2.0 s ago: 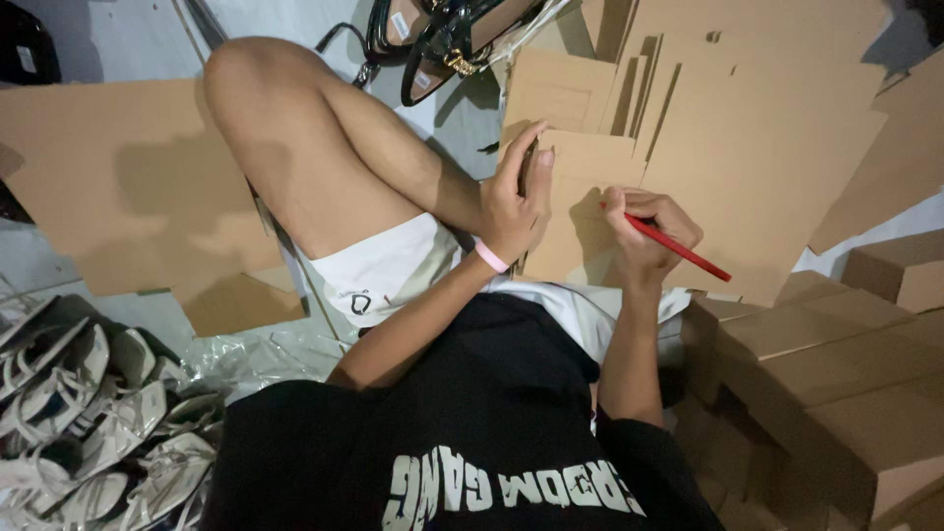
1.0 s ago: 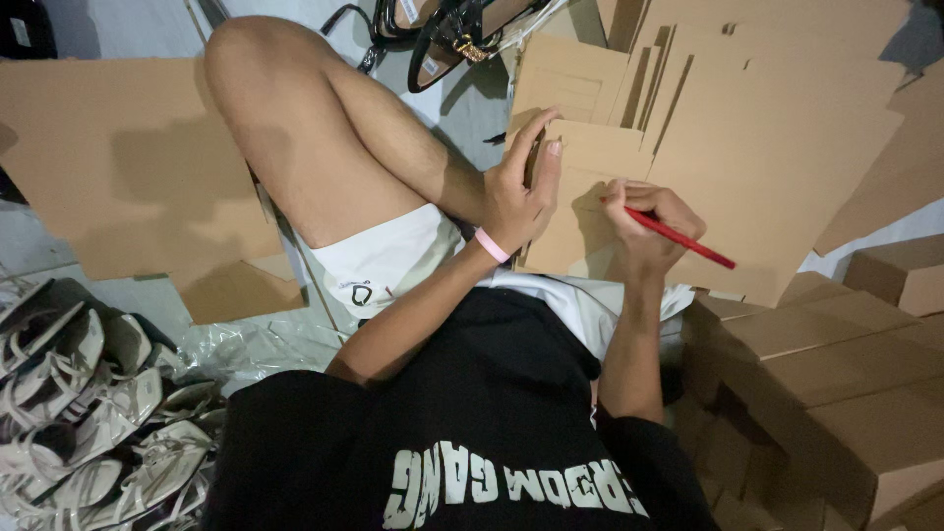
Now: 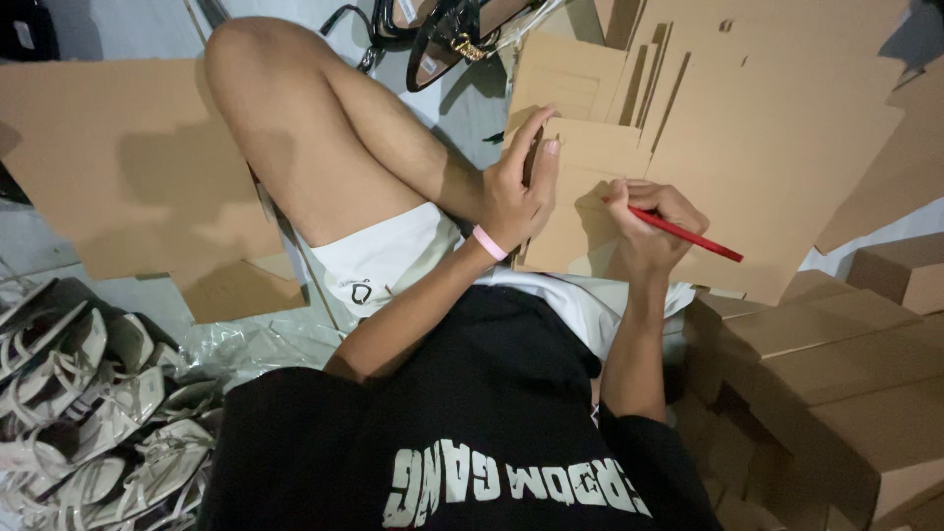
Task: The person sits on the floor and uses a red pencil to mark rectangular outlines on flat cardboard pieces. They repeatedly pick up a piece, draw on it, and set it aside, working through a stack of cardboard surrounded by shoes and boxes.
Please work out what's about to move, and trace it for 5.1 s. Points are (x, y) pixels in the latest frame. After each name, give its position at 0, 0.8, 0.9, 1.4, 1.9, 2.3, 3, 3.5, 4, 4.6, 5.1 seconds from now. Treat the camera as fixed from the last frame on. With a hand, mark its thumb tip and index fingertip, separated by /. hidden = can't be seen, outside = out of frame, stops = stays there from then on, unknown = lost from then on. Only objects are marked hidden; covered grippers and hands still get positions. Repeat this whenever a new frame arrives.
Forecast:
red pencil: (683, 233) (719, 253) (706, 249) (680, 191) (682, 186) (685, 187) (670, 204) (672, 200) (676, 197) (674, 200) (727, 219)
bunch of flat cardboard box blanks: (727, 171) (735, 181) (738, 180) (744, 182) (742, 176) (741, 175) (741, 181) stops
left hand: (551, 144)/(548, 108) (577, 183)/(546, 104) (593, 185)/(545, 103) (567, 171)/(544, 110) (540, 142)/(543, 115) (538, 141)/(546, 113) (539, 139)/(544, 113) (538, 141)/(542, 114) (533, 141)/(543, 105) (531, 153)/(547, 104) (541, 170)/(550, 116)
right hand: (617, 182)/(623, 202) (666, 194)/(673, 220) (649, 188)/(654, 212) (612, 141)/(618, 165) (614, 143)/(623, 165) (616, 146)/(624, 169) (607, 156)/(610, 174) (605, 156)/(612, 176) (606, 154)/(613, 175) (609, 155)/(617, 176) (672, 170)/(679, 197)

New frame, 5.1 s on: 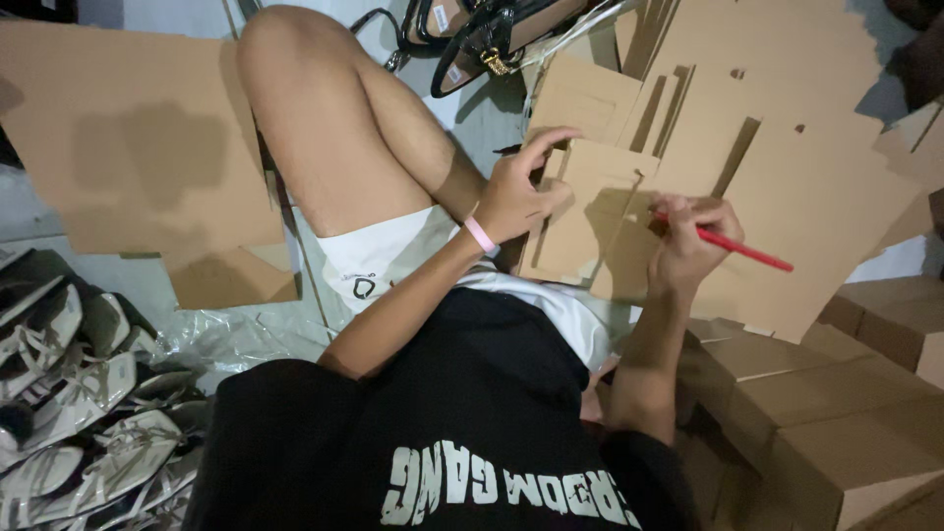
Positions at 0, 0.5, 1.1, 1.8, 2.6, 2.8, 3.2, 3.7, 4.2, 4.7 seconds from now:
red pencil: (729, 245) (709, 268) (677, 229) (680, 222) (676, 232) (679, 230) (679, 225) (679, 227) (685, 228) (736, 245)
bunch of flat cardboard box blanks: (745, 209) (756, 220) (755, 228) (750, 226) (746, 226) (748, 223) stops
left hand: (561, 182)/(576, 131) (581, 183)/(568, 136) (548, 160)/(549, 149) (540, 159)/(549, 146) (539, 161)/(551, 147) (539, 162)/(551, 146) (540, 161)/(552, 145) (539, 161)/(552, 146) (534, 167)/(555, 141) (554, 199)/(561, 147)
right hand: (681, 194)/(686, 220) (661, 214)/(667, 238) (621, 182)/(624, 199) (620, 182)/(624, 201) (615, 193)/(622, 211) (615, 191)/(622, 209) (619, 189)/(624, 206) (620, 189)/(626, 207) (622, 191)/(630, 208) (681, 198)/(692, 221)

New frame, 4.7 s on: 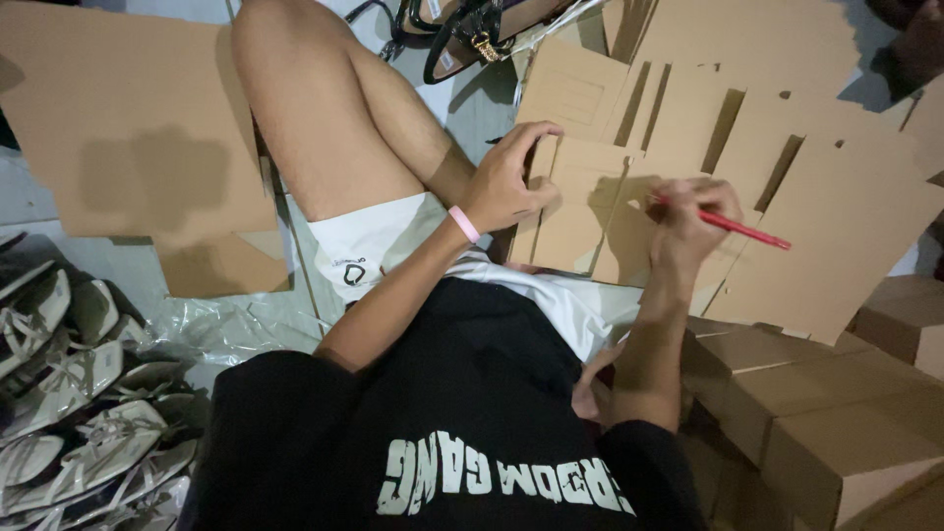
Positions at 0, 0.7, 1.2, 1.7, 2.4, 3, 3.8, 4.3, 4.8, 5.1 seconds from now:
red pencil: (729, 226) (707, 239) (652, 201) (653, 201) (665, 194) (661, 201) (660, 198) (618, 204) (669, 219) (643, 209)
bunch of flat cardboard box blanks: (745, 196) (751, 201) (744, 195) (738, 195) (736, 194) (743, 193) (771, 208) (740, 213) (762, 206) (760, 201)
left hand: (547, 181)/(554, 129) (575, 178)/(554, 123) (539, 162)/(552, 123) (542, 162)/(549, 126) (545, 160)/(551, 125) (547, 159)/(555, 124) (540, 163)/(548, 132) (516, 141)/(522, 109) (548, 127)/(555, 99) (537, 124)/(546, 95)
right hand: (673, 181)/(685, 204) (652, 185)/(656, 201) (594, 156)/(600, 175) (593, 155)/(598, 173) (599, 154)/(607, 176) (595, 163)/(606, 186) (603, 163)/(613, 186) (569, 171)/(582, 189) (621, 177)/(626, 197) (601, 173)/(612, 193)

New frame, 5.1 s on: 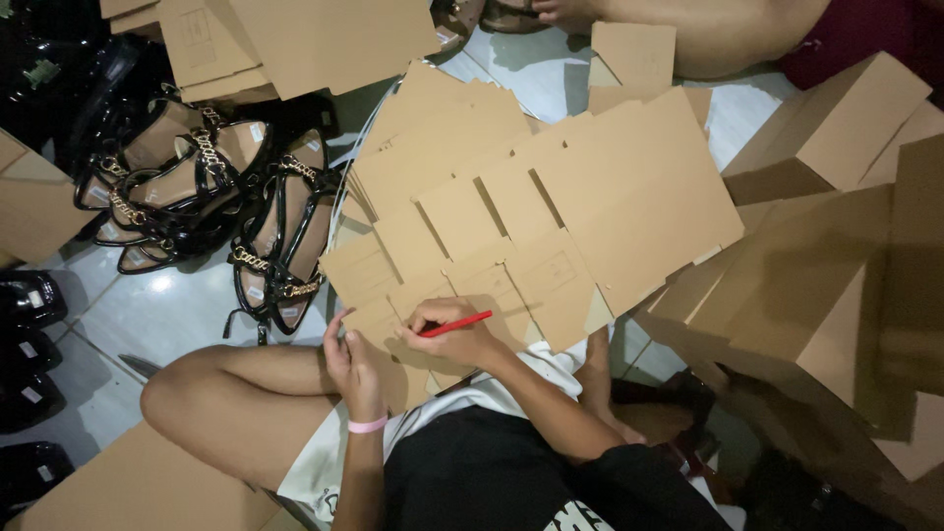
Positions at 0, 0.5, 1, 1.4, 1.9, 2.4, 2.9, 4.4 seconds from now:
red pencil: (453, 326) (448, 334) (449, 333) (451, 334) (452, 333) (446, 332) (469, 321) (500, 301)
left hand: (352, 333)/(346, 311) (350, 336)/(344, 316) (348, 337)/(344, 315) (349, 337)/(345, 316) (351, 337)/(348, 316) (356, 333)/(342, 310) (401, 340)/(353, 306) (416, 337)/(367, 308)
right hand: (402, 332)/(422, 336) (397, 338)/(414, 340) (397, 337)/(415, 339) (398, 337)/(416, 339) (399, 338)/(415, 341) (396, 335)/(413, 339) (412, 327)/(425, 332) (444, 304)/(453, 310)

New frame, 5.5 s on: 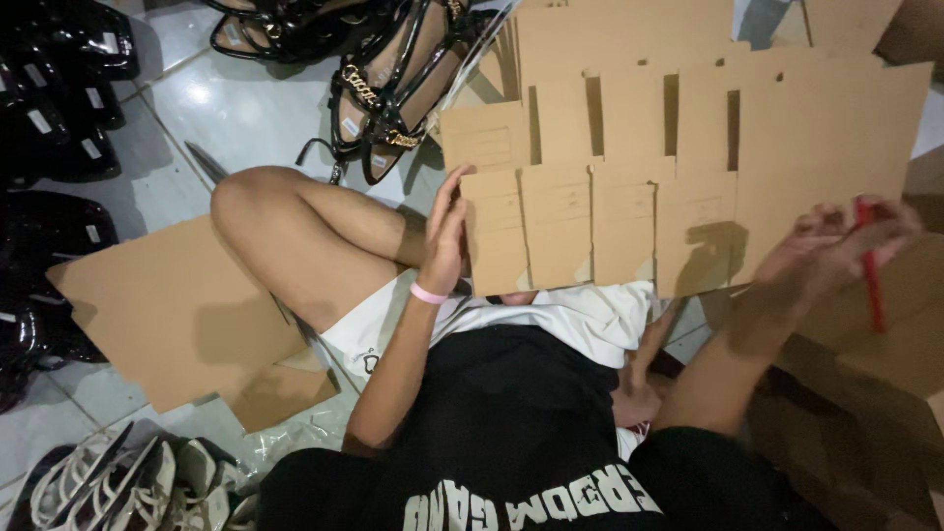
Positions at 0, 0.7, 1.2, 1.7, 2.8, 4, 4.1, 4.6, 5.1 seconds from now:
red pencil: (869, 265) (572, 221) (569, 222) (567, 223) (574, 232) (579, 229) (581, 230) (604, 223) (929, 155)
bunch of flat cardboard box blanks: (693, 177) (700, 166) (699, 169) (698, 174) (676, 185) stops
left hand: (466, 204)/(465, 169) (458, 190)/(466, 164) (458, 193)/(463, 165) (453, 194)/(463, 169) (464, 207)/(472, 179) (464, 207)/(471, 179) (465, 208)/(473, 179) (463, 208)/(469, 181) (482, 232)/(452, 196)
right hand: (881, 245)/(860, 221) (514, 200)/(529, 201) (510, 204)/(523, 211) (508, 204)/(522, 211) (508, 205)/(521, 221) (512, 209)/(525, 222) (513, 209)/(524, 222) (537, 202)/(549, 217) outside

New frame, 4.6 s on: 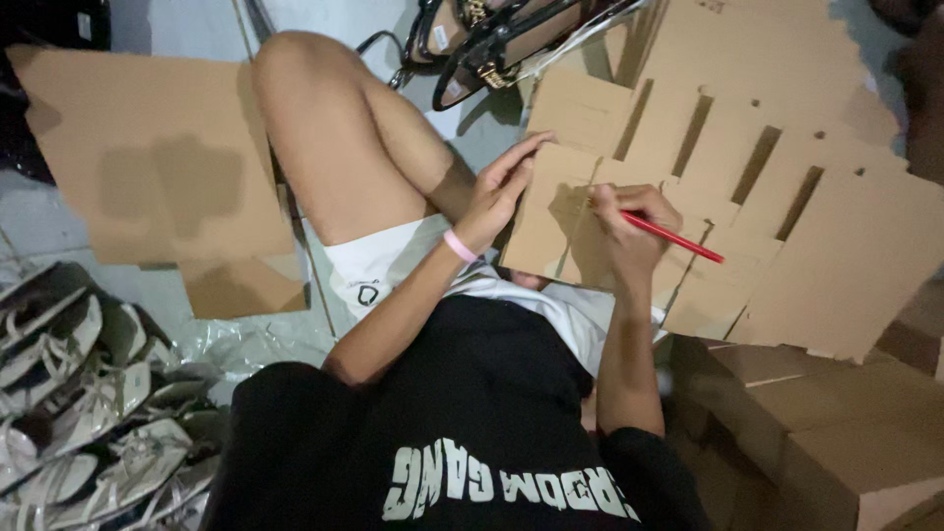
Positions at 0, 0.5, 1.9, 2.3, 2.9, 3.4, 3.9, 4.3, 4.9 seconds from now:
red pencil: (668, 236) (919, 280) (688, 223) (679, 235) (698, 243) (678, 247) (656, 240) (667, 249) (640, 240)
bunch of flat cardboard box blanks: (745, 224) (719, 222) (278, 164) (204, 249) (233, 213) (187, 243) (180, 213) stops
left hand: (532, 166)/(547, 141) (553, 199)/(540, 150) (160, 357)/(182, 351) (211, 388)/(220, 371) (237, 332)/(235, 329) (131, 308)/(111, 303) (108, 221)/(101, 224) (348, 95)/(331, 74) (509, 187)/(503, 147)
right hand: (610, 191)/(615, 210) outside (720, 244)/(679, 163) (716, 225)/(648, 206) (653, 200)/(652, 193) (630, 208)/(631, 203) (599, 205)/(614, 204) (607, 206)/(623, 212) (588, 194)/(593, 210)

